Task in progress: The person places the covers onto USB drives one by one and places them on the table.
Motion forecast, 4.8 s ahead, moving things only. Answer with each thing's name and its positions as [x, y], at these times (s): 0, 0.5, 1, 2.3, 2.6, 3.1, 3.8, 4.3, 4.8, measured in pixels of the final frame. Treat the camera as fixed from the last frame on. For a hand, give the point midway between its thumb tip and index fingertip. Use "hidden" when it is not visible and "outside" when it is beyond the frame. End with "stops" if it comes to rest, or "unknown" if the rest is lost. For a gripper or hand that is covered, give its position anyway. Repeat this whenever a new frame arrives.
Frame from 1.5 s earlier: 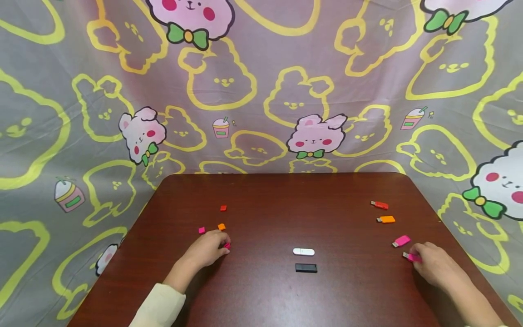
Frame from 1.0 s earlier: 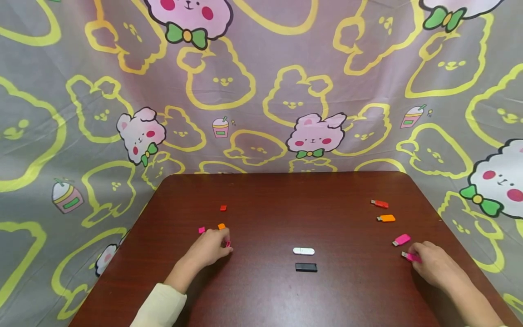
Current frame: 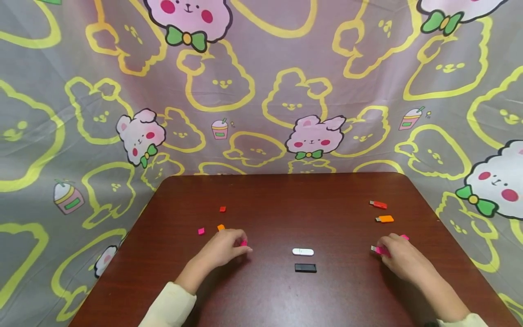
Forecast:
pink USB cap: [244, 243] [250, 245] [258, 245] [277, 245] [280, 246] [283, 248] [289, 248] stops
pink USB drive: [381, 251] [366, 247] [349, 245] [322, 245] [318, 247] [310, 249] [306, 249] stops
left hand: [246, 251] [252, 252] [261, 252] [279, 251] [282, 252] [285, 252] [289, 254] stops
right hand: [381, 255] [365, 252] [348, 250] [324, 250] [318, 251] [312, 251] [305, 253] [303, 254] [301, 254]

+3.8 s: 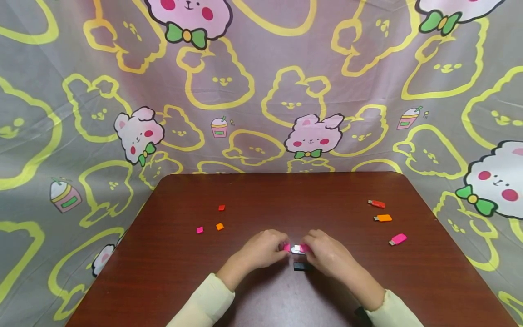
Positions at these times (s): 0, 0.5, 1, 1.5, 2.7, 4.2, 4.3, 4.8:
pink USB cap: [288, 247] [290, 248] [291, 248] [291, 247] [294, 235] stops
pink USB drive: [305, 248] [302, 249] [301, 248] [300, 248] [301, 235] stops
left hand: [288, 252] [291, 253] [292, 252] [292, 250] [292, 238] [270, 231] [265, 231] [243, 231]
right hand: [304, 251] [302, 253] [300, 253] [300, 251] [302, 238] [323, 233] [326, 233] [349, 237]

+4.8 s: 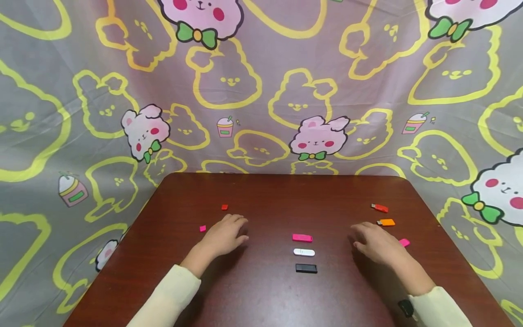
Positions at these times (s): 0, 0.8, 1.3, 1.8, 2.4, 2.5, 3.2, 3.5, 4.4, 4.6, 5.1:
pink USB cap: [203, 228] [203, 229] [204, 229] [203, 229] [204, 229] [204, 228] [201, 226] [205, 226] [226, 228] [230, 229] [238, 230]
pink USB drive: [404, 243] [402, 244] [401, 245] [400, 245] [401, 246] [401, 246] [398, 245] [392, 243] [379, 244] [378, 244] [371, 244]
left hand: [247, 230] [222, 230] [209, 231] [207, 230] [206, 231] [206, 232] [203, 228] [206, 228] [227, 232] [231, 232] [238, 234]
right hand: [353, 239] [384, 245] [399, 247] [403, 247] [403, 249] [403, 249] [399, 249] [392, 248] [380, 250] [378, 250] [372, 250]

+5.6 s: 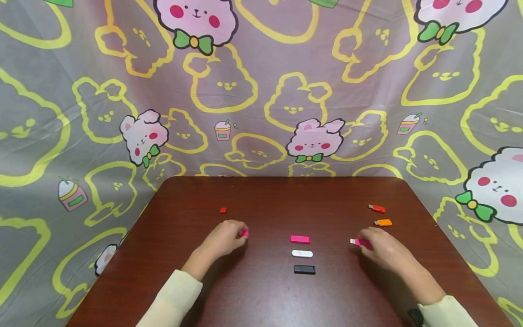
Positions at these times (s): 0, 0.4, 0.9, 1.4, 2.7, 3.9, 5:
pink USB cap: [245, 233] [250, 234] [256, 235] [264, 236] [281, 239] [291, 242] [294, 243]
pink USB drive: [360, 242] [356, 242] [347, 242] [339, 240] [318, 240] [308, 242] [305, 243]
left hand: [246, 237] [250, 238] [256, 239] [263, 241] [282, 243] [292, 246] [295, 246]
right hand: [360, 248] [356, 248] [347, 248] [340, 245] [319, 244] [309, 245] [305, 247]

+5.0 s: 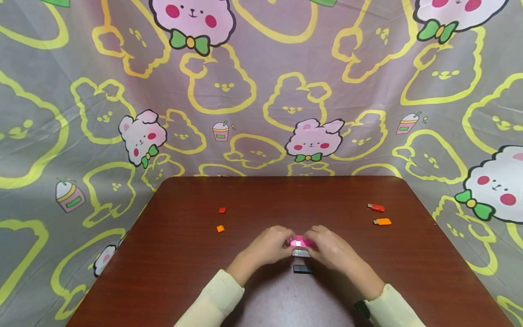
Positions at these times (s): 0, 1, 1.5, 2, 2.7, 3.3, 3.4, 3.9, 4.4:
pink USB cap: [293, 243] [295, 243] [295, 238] [294, 225] stops
pink USB drive: [304, 243] [303, 243] [303, 238] [302, 225] stops
left hand: [294, 247] [297, 245] [296, 239] [294, 226] [293, 226] [292, 227] [292, 227] [290, 221] [273, 225]
right hand: [304, 248] [301, 247] [300, 242] [302, 229] [303, 226] [302, 227] [302, 227] [307, 222] [323, 222]

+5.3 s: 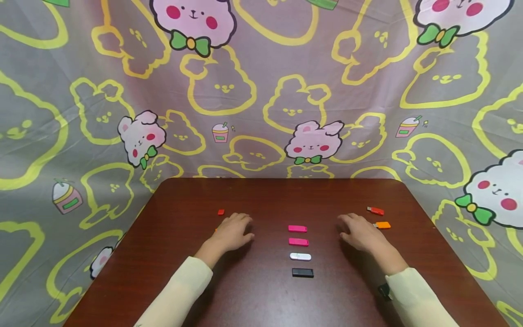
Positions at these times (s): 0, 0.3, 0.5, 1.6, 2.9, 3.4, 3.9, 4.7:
orange USB cap: hidden hidden hidden [218, 231] [219, 230] [220, 230] [221, 229] [232, 230]
orange USB drive: [382, 224] [382, 224] [382, 224] hidden [380, 225] [380, 226] [379, 226] [370, 227]
left hand: [253, 229] [245, 229] [240, 229] [224, 231] [220, 232] [220, 233] [221, 231] [235, 232]
right hand: [339, 228] [346, 228] [351, 228] [371, 229] [381, 228] [382, 227] [381, 229] [369, 230]

